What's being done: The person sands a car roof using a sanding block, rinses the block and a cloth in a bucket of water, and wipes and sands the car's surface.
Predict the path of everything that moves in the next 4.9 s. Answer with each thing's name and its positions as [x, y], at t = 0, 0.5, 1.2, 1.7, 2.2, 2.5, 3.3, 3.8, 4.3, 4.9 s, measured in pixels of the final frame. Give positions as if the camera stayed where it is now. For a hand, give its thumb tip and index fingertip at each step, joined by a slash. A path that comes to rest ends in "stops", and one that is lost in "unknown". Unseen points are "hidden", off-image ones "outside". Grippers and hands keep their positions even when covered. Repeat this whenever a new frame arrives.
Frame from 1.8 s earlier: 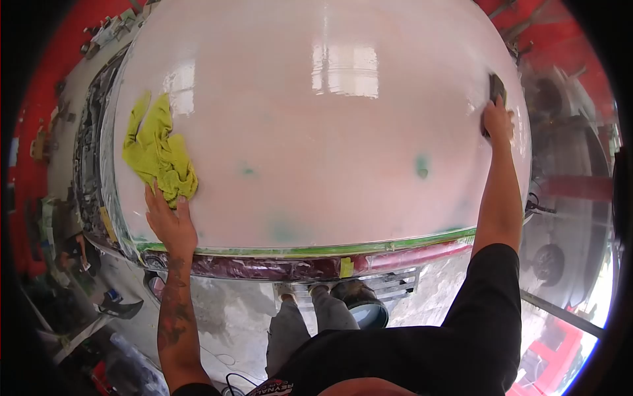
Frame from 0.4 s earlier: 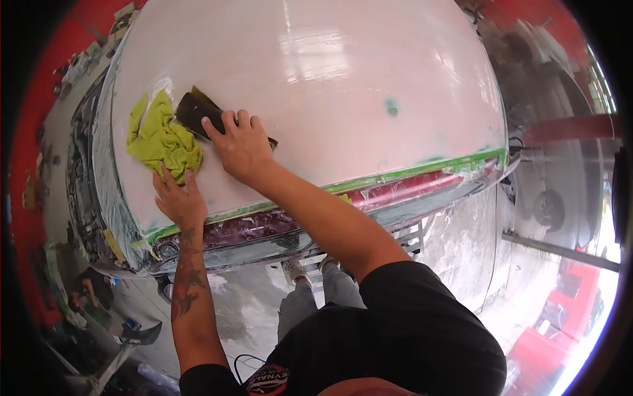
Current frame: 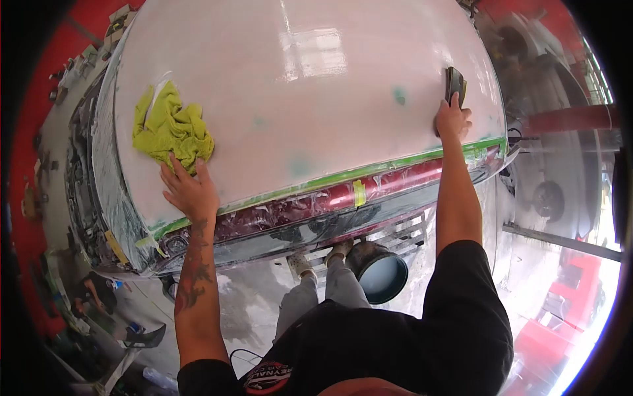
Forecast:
dark sanding block with sandpaper: [452, 99] [310, 100] [468, 93] [456, 88] [447, 97] [470, 85] [467, 72] [449, 91] [361, 131] [251, 120]
left hand: [201, 162]/[171, 155] [195, 163]/[168, 156] [186, 167]/[163, 161] [185, 170]/[164, 160] [183, 171]/[164, 158] [180, 171]/[162, 159] unknown
right hand: [443, 100]/[454, 93] [303, 125]/[305, 96] [462, 104]/[470, 91] [457, 107]/[460, 89] [454, 116]/[455, 97] [472, 102]/[475, 87] [473, 88]/[475, 74] [459, 108]/[458, 90] [381, 139]/[358, 130] [280, 132]/[254, 122]

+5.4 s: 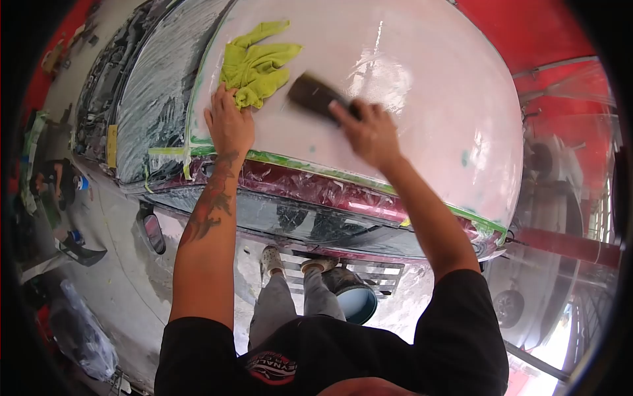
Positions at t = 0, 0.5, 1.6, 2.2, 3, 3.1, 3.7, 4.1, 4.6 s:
dark sanding block with sandpaper: [333, 106] [358, 76] [500, 162] [500, 172] [483, 107] [506, 151] [400, 21] [472, 75] [457, 50]
yellow-green cloth: [254, 67] [256, 65] [246, 66] [241, 67] [229, 65] [226, 67] [239, 68] [228, 69] [242, 69]
left hand: [244, 107]/[233, 89] [246, 107]/[235, 91] [234, 103]/[225, 84] [231, 103]/[223, 85] [216, 107]/[209, 90] [215, 105]/[207, 89] [228, 108]/[223, 88] [219, 108]/[210, 92] [232, 109]/[226, 89]
right hand: [346, 126]/[334, 106] [364, 97]/[358, 74] [496, 163]/[503, 159] [493, 179]/[501, 171] [480, 117]/[484, 106] [505, 153]/[510, 147] [405, 23]/[404, 18] [478, 73]/[478, 69] [456, 52]/[456, 50]

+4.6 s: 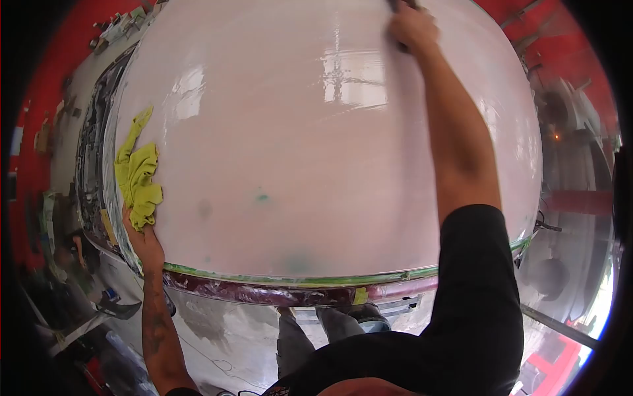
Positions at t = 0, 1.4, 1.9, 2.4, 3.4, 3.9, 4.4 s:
dark sanding block with sandpaper: [401, 15] [223, 83] [527, 175] [192, 144] [245, 234] [518, 202] [196, 225]
right hand: [399, 19]/[401, 16] [219, 95]/[213, 82] [521, 169]/[528, 166] [187, 163]/[180, 141] [251, 256]/[228, 233] [513, 203]/[523, 197] [211, 241]/[186, 221]

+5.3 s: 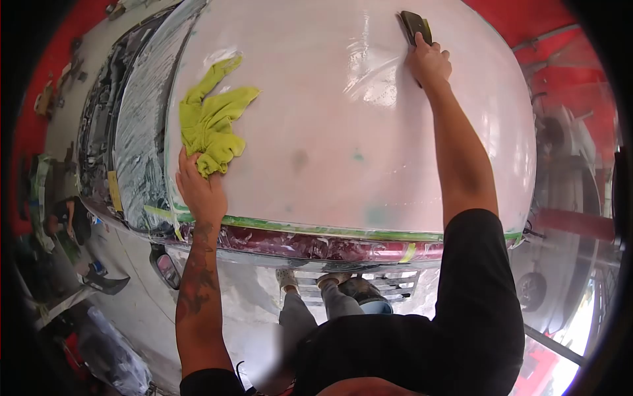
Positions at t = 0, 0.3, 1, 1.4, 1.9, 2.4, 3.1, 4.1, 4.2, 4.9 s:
dark sanding block with sandpaper: [419, 45] [263, 51] [521, 145] [458, 115] [515, 165] [358, 140] [239, 137] [170, 159] [202, 153] [218, 135]
yellow-green cloth: [213, 119] [211, 122] [199, 118] [198, 119] [207, 119] [214, 108] [295, 127] [308, 115] [328, 130] [387, 168]
left hand: [213, 171]/[198, 154] [210, 170]/[197, 153] [195, 169]/[183, 150] [193, 165]/[183, 147] [205, 167]/[190, 148] [246, 135]/[206, 108] [258, 144]/[230, 133] [182, 181]/[165, 162] [212, 180]/[196, 157] [227, 158]/[215, 133]
right hand: [402, 48]/[406, 35] [259, 63]/[250, 52] [517, 149]/[520, 145] [461, 130]/[461, 112] [509, 167]/[517, 161] [362, 164]/[361, 137] [298, 181]/[332, 112] [311, 138]/[326, 117] [337, 152]/[352, 136] [389, 191]/[400, 177]

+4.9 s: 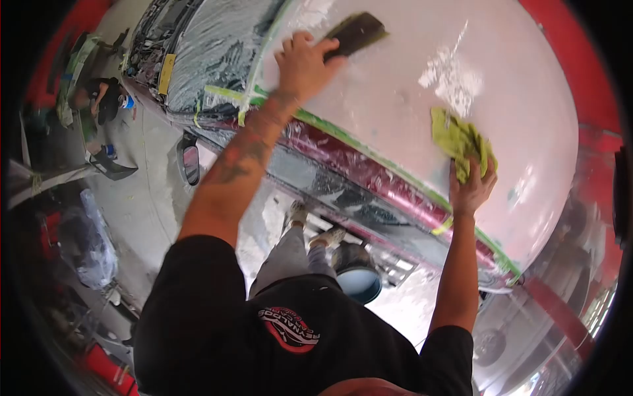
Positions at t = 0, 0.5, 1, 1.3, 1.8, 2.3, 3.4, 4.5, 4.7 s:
dark sanding block with sandpaper: [339, 44] [332, 59] [337, 52] [335, 48] [367, 80] [336, 57] [306, 50] [391, 92] [287, 54]
yellow-green cloth: [462, 143] [461, 143] [463, 145] [465, 171] stops
left hand: [338, 66]/[336, 41] [332, 77]/[333, 45] [328, 76]/[331, 46] [328, 74]/[327, 47] [358, 107]/[357, 79] [338, 85]/[330, 62] [305, 77]/[293, 54] [371, 114]/[370, 89] [308, 75]/[292, 57]
right hand: [455, 162]/[469, 154] [455, 163]/[469, 155] [456, 167]/[471, 159] [454, 193]/[469, 184] stops

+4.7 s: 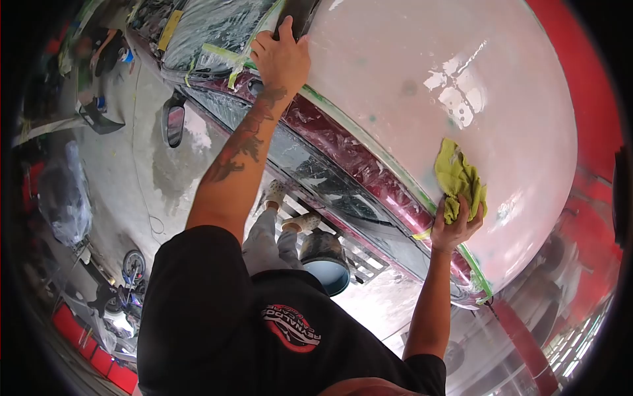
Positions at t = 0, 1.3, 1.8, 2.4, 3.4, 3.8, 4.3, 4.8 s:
dark sanding block with sandpaper: [296, 20] outside [320, 23] outside outside [321, 16] outside outside
left hand: [313, 46]/[301, 23] [318, 20]/outside [304, 43]/[303, 16] [290, 28]/[288, 3] [290, 30]/[287, 5] [314, 48]/[311, 20] [315, 1]/outside outside

